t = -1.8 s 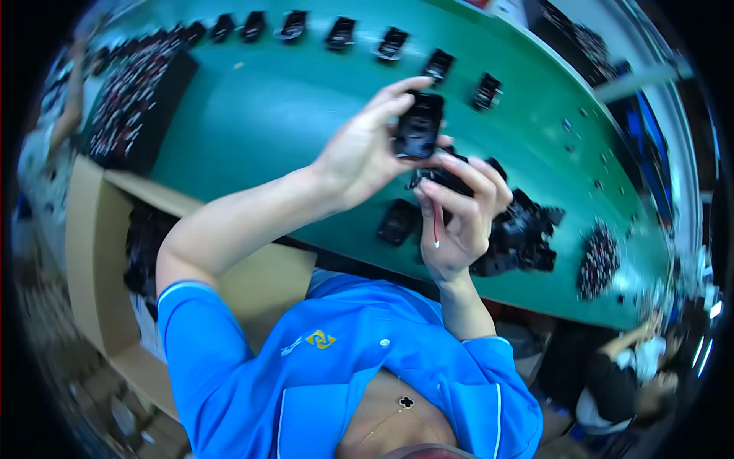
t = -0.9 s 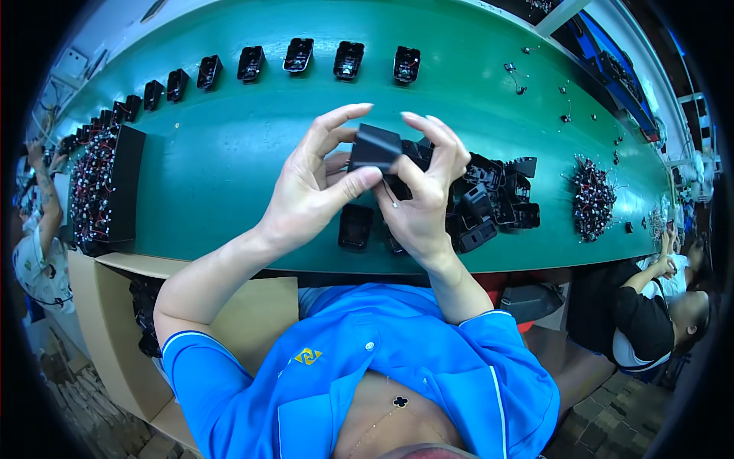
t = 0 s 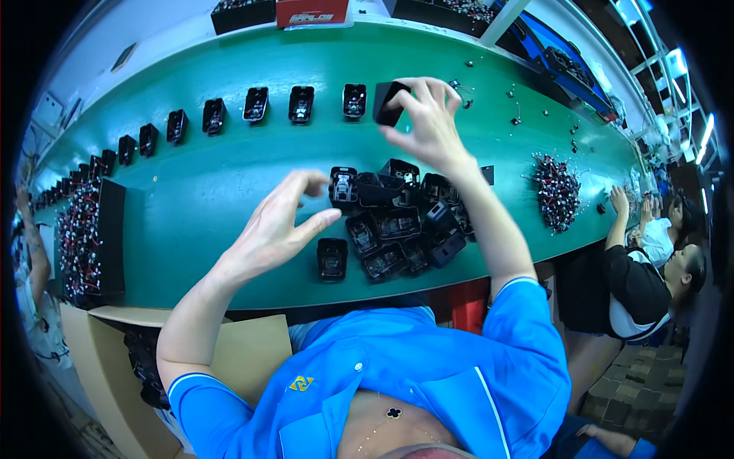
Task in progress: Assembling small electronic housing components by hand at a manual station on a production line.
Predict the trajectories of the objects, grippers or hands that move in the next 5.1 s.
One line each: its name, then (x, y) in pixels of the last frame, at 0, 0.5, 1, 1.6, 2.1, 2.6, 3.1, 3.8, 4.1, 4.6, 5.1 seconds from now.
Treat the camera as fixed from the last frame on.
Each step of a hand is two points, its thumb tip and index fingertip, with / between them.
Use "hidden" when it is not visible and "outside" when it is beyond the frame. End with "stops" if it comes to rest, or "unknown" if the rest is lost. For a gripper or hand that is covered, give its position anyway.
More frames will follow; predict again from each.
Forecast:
black plastic housing: (390, 103) (396, 103) (383, 102) (366, 102) stops
black plastic housing: (331, 258) (328, 258) (323, 248) (308, 204) (292, 124) (273, 89) (352, 100) (433, 132) (438, 130) (477, 148) (429, 116)
small wired component: hidden hidden hidden hidden hidden hidden (460, 105) (440, 146) (446, 141) hidden hidden
left hand: (332, 217)/(324, 185) (325, 250)/(314, 237) (316, 242)/(309, 235) (309, 205)/(320, 194) (300, 122)/(312, 111) (285, 89)/(297, 71) (357, 92)/(364, 75) (429, 125)/(431, 101) (446, 133)/(434, 99) (478, 172)/(472, 115) (434, 135)/(421, 107)
right hand: (386, 128)/(395, 111) (399, 126)/(401, 108) (353, 125)/(354, 88) (459, 90)/(472, 89) (459, 104)/(464, 104) (450, 116)/(454, 115) (460, 108)/(463, 106) (450, 154)/(453, 151) (452, 151)/(456, 149) (468, 154)/(475, 148) (436, 147)/(440, 130)

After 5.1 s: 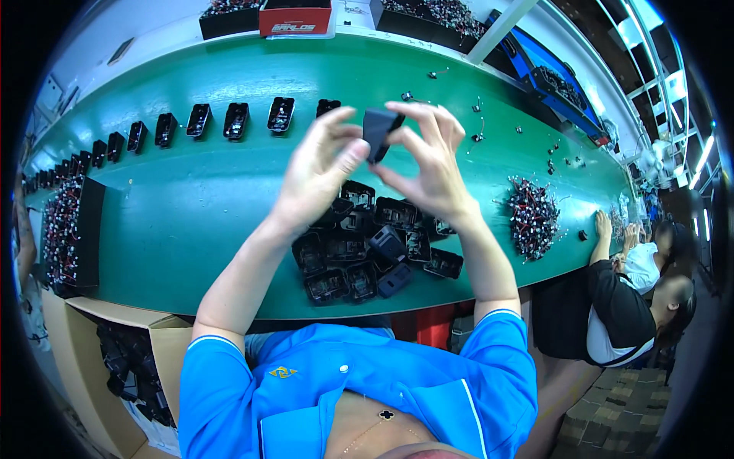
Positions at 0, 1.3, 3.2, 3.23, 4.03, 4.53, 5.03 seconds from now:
black plastic housing: (380, 132) (354, 120) stops
black plastic housing: hidden (276, 189) (335, 184) (337, 184) (397, 125) stops
black plastic housing: (330, 210) (330, 210) hidden hidden (329, 207) (311, 182) (273, 164)
left hand: (369, 155)/(364, 122) (273, 179)/(277, 167) (337, 204)/(331, 156) (338, 205)/(333, 157) (344, 212)/(336, 194) (324, 197)/(315, 182) (258, 151)/(268, 149)
right hand: (382, 167)/(387, 148) (404, 108)/(407, 105) (352, 195)/(353, 189) (352, 196)/(353, 190) (396, 143)/(400, 128) (425, 128)/(432, 113) (463, 130)/(459, 127)

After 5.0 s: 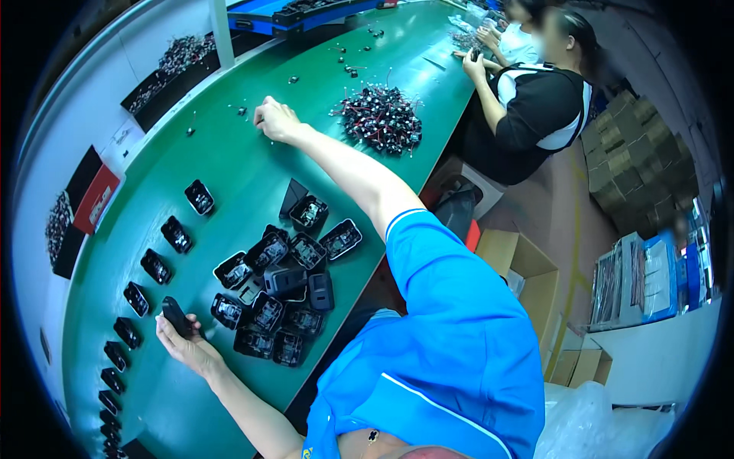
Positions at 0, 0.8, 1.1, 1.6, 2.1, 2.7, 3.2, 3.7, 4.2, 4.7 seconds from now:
black plastic housing: (177, 318) (170, 313) (164, 315) (195, 272) (200, 273) (229, 250) (221, 255) (260, 246) (220, 183) (226, 171)
small wired component: (259, 125) (289, 113) (290, 117) (262, 183) (253, 299) (235, 252) hidden hidden hidden hidden
left hand: (160, 323)/(165, 312) (168, 316)/(155, 304) (166, 313)/(152, 297) (198, 276)/(177, 250) (203, 279)/(184, 257) (215, 257)/(199, 226) (227, 269)/(206, 247) (239, 268)/(236, 251) (191, 270)/(178, 258) (207, 265)/(202, 255)
right hand: (263, 126)/(258, 127) (289, 119)/(290, 108) (287, 125)/(287, 112) (272, 186)/(251, 171) (269, 301)/(248, 302) (251, 252)/(248, 252) (244, 252)/(250, 254) (270, 250)/(265, 245) (235, 202)/(228, 189) (239, 185)/(230, 170)

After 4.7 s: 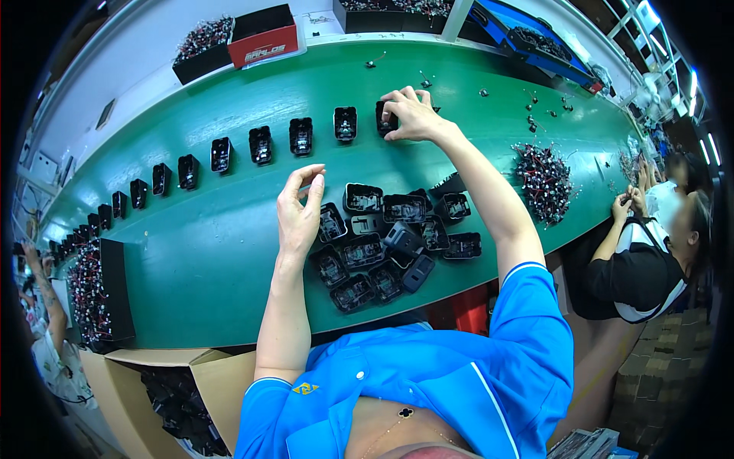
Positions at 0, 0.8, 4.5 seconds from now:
black plastic housing: (387, 118) (371, 122) (371, 122)
left hand: (321, 181)/(322, 170) (382, 308)/(379, 269) unknown
right hand: (391, 138)/(391, 120) (406, 297)/(415, 244) (439, 323)/(435, 317)

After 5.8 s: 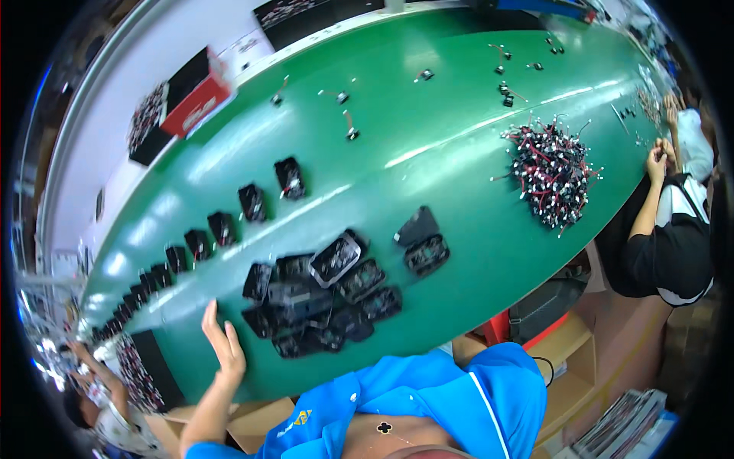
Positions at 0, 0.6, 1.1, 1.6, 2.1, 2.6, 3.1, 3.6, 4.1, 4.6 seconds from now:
black plastic housing: (258, 281) (265, 267) (243, 272) (218, 278) (204, 274) (209, 269) (204, 264) (214, 265) (212, 269) (229, 304)
small wired component: (276, 99) (276, 99) (276, 99) (280, 99) (285, 112) (431, 89) (441, 99) (418, 110) (385, 127) (385, 127)
small wired component: (352, 134) (352, 134) (352, 134) (352, 134) (352, 134) (352, 134) (352, 134) (338, 153) (393, 107) (231, 329)
left hand: (229, 325)/(214, 304) (262, 257)/(264, 247) (244, 265)/(243, 249) (225, 271)/(225, 245) (207, 275)/(213, 246) (208, 271)/(214, 240) (209, 270)/(204, 239) (218, 270)/(211, 240) (209, 272)/(208, 243) (230, 288)/(237, 250)
right hand: (434, 303)/(438, 291) (449, 340)/(447, 325) (265, 96)/(259, 95) (285, 100)/(283, 102) (286, 113)/(290, 110) (433, 93)/(436, 94) (427, 95)/(429, 92) (343, 145)/(345, 142) (404, 109)/(404, 106) (256, 326)/(236, 332)

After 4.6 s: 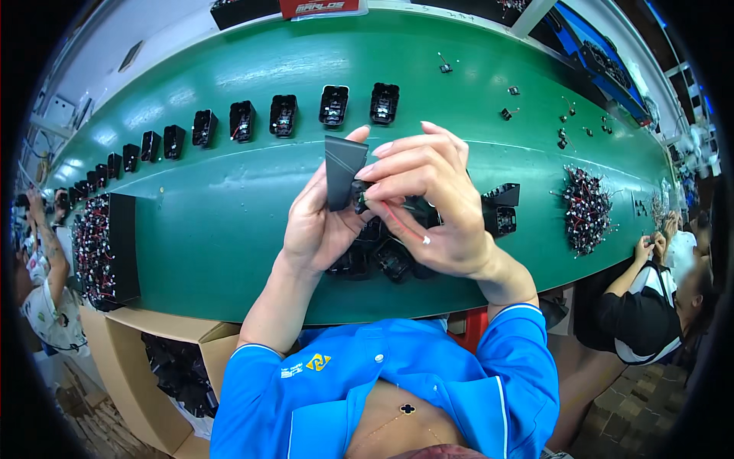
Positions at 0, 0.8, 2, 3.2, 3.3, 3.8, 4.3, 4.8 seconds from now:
black plastic housing: (344, 172) (369, 161) (432, 105) stops
black plastic housing: hidden hidden (330, 218) (339, 153) (337, 155) (376, 170) (392, 172) (421, 175)
small wired component: (506, 114) (506, 114) (506, 114) (494, 109) (486, 108) (381, 190) (390, 187) hidden
left hand: (331, 161)/(355, 128) (353, 183)/(338, 132) (327, 204)/(329, 181) (328, 155)/(339, 129) (336, 154)/(341, 128) (367, 169)/(374, 135) (366, 169)/(368, 132) (398, 204)/(386, 150)
right hand: (370, 210)/(362, 203) (375, 185)/(371, 185) (424, 127)/(429, 107) (476, 118)/(477, 113) (470, 118)/(471, 112) (387, 192)/(387, 192) (398, 191)/(399, 191) (410, 187)/(417, 178)

